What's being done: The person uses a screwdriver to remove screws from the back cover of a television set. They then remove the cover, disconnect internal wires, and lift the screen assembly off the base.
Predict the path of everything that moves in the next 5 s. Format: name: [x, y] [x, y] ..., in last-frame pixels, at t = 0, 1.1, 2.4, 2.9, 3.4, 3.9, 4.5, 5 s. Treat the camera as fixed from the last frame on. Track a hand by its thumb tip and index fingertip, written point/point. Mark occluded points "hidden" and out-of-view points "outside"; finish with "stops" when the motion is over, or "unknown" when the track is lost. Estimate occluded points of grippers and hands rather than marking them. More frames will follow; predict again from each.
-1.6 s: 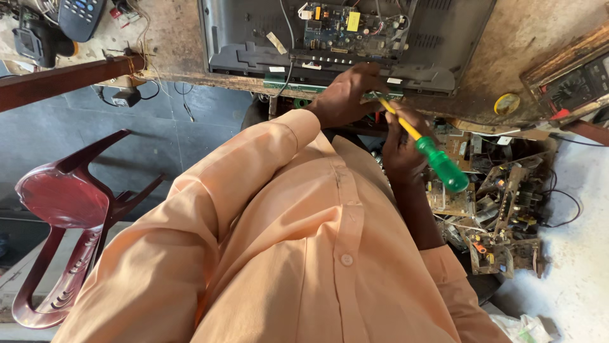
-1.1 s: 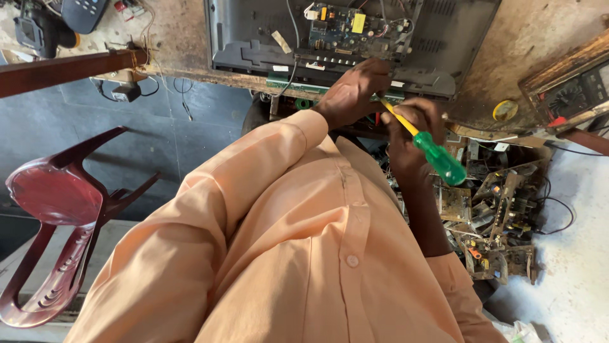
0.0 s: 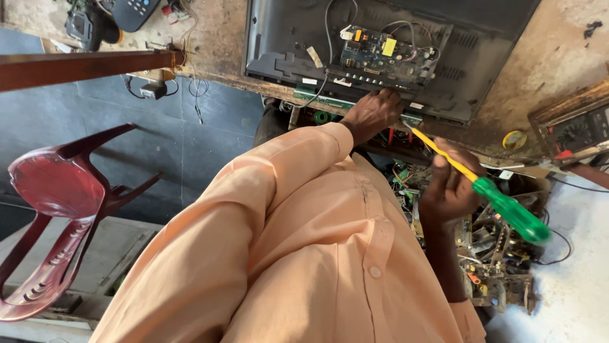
long screwdriver with green handle and yellow shaft: [469, 174] [348, 115] [341, 127] [335, 124] [337, 120] [338, 123] [332, 119] [344, 139]
left hand: [388, 113]/[395, 107] [287, 95]/[289, 87] [318, 101]/[319, 92] [318, 100]/[319, 82] [321, 113]/[322, 102] [308, 94]/[316, 83] [314, 92]/[320, 84] [319, 96]/[322, 93]
right hand: [443, 155]/[454, 151] [333, 110]/[335, 101] [325, 116]/[327, 111] [320, 115]/[321, 109] [319, 116]/[314, 107] [316, 116]/[315, 99] [317, 114]/[321, 99] [325, 126]/[330, 117]

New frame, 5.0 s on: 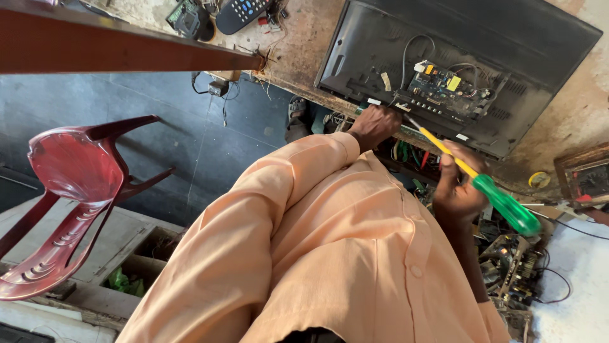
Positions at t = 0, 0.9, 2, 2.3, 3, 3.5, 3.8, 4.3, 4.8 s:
long screwdriver with green handle and yellow shaft: [466, 169] [393, 126] [381, 126] [369, 123] [391, 141] [401, 140] [352, 117] [342, 114] [335, 117]
left hand: [386, 126]/[389, 124] [381, 135]/[378, 127] [361, 122]/[362, 108] [358, 118]/[359, 106] [351, 106]/[352, 94] [348, 102]/[348, 100] [309, 99]/[313, 99] [311, 99]/[314, 90] [314, 97]/[315, 87]
right hand: [447, 155]/[455, 149] [376, 120]/[379, 117] [359, 122]/[367, 102] [356, 125]/[357, 104] [365, 127]/[376, 111] [365, 124]/[375, 114] [326, 110]/[333, 107] [318, 108]/[325, 106] [313, 111]/[322, 109]

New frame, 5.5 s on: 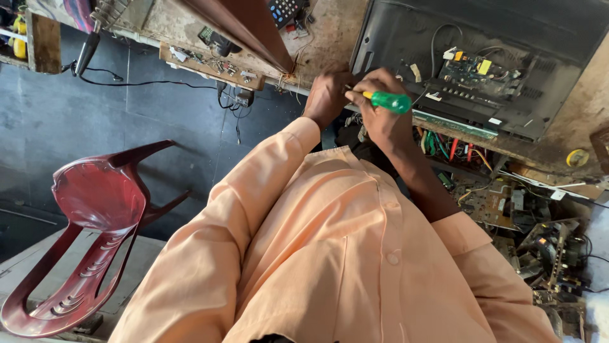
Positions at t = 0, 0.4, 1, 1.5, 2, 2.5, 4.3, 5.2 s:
long screwdriver with green handle and yellow shaft: [372, 96] [387, 89] [461, 116] outside [595, 116] [597, 114] hidden outside
black flat-screen television: [478, 52] [478, 52] [478, 52] [478, 52] [478, 52] [478, 52] outside [504, 15]
left hand: [353, 93]/[356, 83] [350, 84]/[348, 76] [355, 80]/[353, 73] [370, 74]/[364, 68] [366, 49]/[368, 46] [374, 41]/[380, 34] [477, 46]/[453, 49] outside
right hand: [352, 94]/[357, 87] [363, 82]/[372, 77] [462, 108]/[466, 99] outside outside [596, 132]/[607, 123] outside outside

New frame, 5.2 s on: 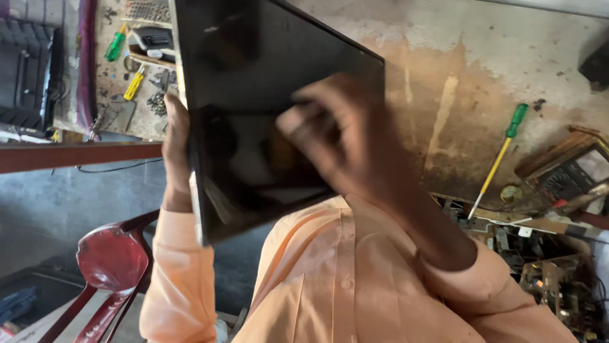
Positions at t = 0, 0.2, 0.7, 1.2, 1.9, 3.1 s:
black flat-screen television: [276, 114] [283, 105] [304, 109] [363, 123] [380, 119] [365, 125]
left hand: [168, 85]/[220, 72] [187, 95]/[187, 66] [212, 80]/[206, 69] [273, 92]/[263, 86] [276, 139]/[264, 139] [277, 151]/[266, 155]
right hand: [299, 130]/[311, 107] [386, 115]/[398, 109] [400, 156]/[408, 157] [447, 178]/[459, 176] [458, 175]/[471, 175] [292, 140]/[274, 131]

